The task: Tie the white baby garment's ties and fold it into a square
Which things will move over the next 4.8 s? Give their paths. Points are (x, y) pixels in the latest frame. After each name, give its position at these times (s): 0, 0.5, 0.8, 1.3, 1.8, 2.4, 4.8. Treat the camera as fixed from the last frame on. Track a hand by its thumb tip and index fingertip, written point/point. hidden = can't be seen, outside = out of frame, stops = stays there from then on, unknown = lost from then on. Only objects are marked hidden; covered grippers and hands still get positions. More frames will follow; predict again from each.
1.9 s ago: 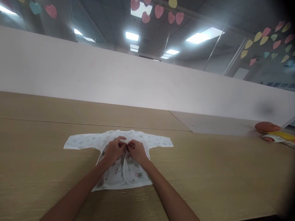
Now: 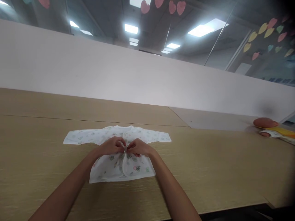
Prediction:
white patterned baby shirt: (123, 153) (122, 153) (123, 153) (122, 154) (123, 151) (122, 108) (129, 134)
left hand: (125, 150)/(125, 148) (125, 148)/(126, 146) (123, 149)/(125, 146) (125, 154)/(125, 149) (95, 130)/(94, 128) (79, 84)/(74, 84) unknown
right hand: (129, 152)/(129, 154) (126, 153)/(129, 155) (126, 153)/(128, 154) (125, 153)/(130, 152) (160, 134)/(157, 132) (169, 108)/(169, 107) (133, 137)/(130, 139)

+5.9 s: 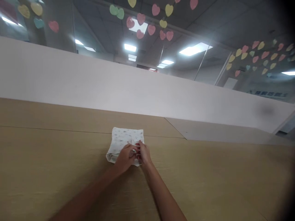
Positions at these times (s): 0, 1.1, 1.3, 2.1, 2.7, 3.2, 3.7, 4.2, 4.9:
white patterned baby shirt: (126, 145) (127, 147) (128, 147) (117, 164) (111, 163) (111, 161) (111, 158) stops
left hand: (133, 153)/(138, 151) (106, 159)/(113, 155) (106, 159)/(114, 155) (96, 157)/(101, 158) (95, 148)/(98, 147) (97, 148)/(98, 144) (97, 144)/(97, 142) (96, 143)/(98, 140) (96, 151)/(97, 143)
right hand: (139, 141)/(136, 144) (143, 152)/(141, 149) (150, 150)/(147, 150) (143, 164)/(142, 167) (131, 152)/(134, 155) (132, 150)/(132, 154) (132, 149)/(132, 152) (133, 147)/(133, 151) (132, 151)/(135, 146)

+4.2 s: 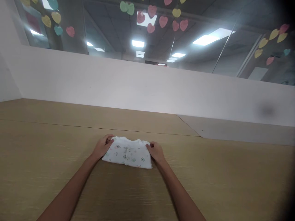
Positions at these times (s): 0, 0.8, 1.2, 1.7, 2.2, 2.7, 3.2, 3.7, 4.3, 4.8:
left hand: (114, 139)/(114, 137) (114, 147)/(114, 140) (114, 146)/(114, 138) (114, 147)/(114, 140) (114, 147)/(113, 141) (113, 142)/(112, 139) (112, 143)/(112, 139) (112, 144)/(113, 140) (113, 142)/(112, 143) (111, 141)/(112, 143)
right hand: (148, 145)/(148, 148) (147, 148)/(149, 144) (148, 149)/(148, 144) (149, 147)/(150, 142) (149, 150)/(150, 144) (150, 147)/(151, 145) (150, 150)/(152, 148) stops

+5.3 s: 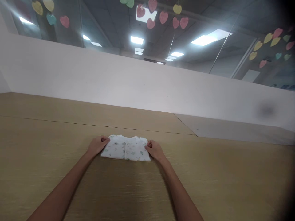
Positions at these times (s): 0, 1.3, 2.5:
white patterned baby shirt: (126, 149) (126, 148) (129, 141)
left hand: (109, 138)/(108, 141) (113, 140)/(113, 137) (114, 128)/(113, 129)
right hand: (147, 146)/(147, 147) (147, 145)/(145, 141) (149, 127)/(151, 129)

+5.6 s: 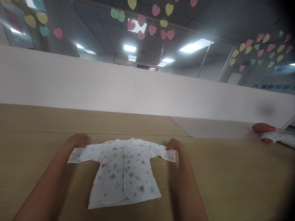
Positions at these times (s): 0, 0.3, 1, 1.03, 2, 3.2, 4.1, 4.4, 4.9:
left hand: (85, 144)/(85, 142) (123, 146)/(123, 146) (123, 147)/(126, 146) (123, 147)/(126, 146) (125, 148)/(128, 149) (124, 156)/(127, 150) (128, 163)/(128, 154) (126, 169)/(128, 158) (126, 165)/(125, 160)

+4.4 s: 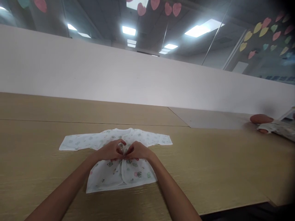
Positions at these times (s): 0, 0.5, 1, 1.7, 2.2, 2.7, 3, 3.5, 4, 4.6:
left hand: (124, 157)/(126, 147) (123, 153)/(123, 148) (124, 157)/(120, 161) (124, 156)/(117, 159) (123, 145)/(122, 148) (124, 134)/(124, 135) (123, 136)/(125, 135) (124, 135)/(126, 135) (125, 135)/(125, 134) (124, 135)/(123, 133)
right hand: (126, 158)/(128, 159) (125, 158)/(127, 159) (128, 157)/(128, 159) (126, 158)/(128, 158) (130, 150)/(130, 150) (128, 135)/(127, 136) (132, 133)/(131, 134) (128, 135)/(126, 137) stops

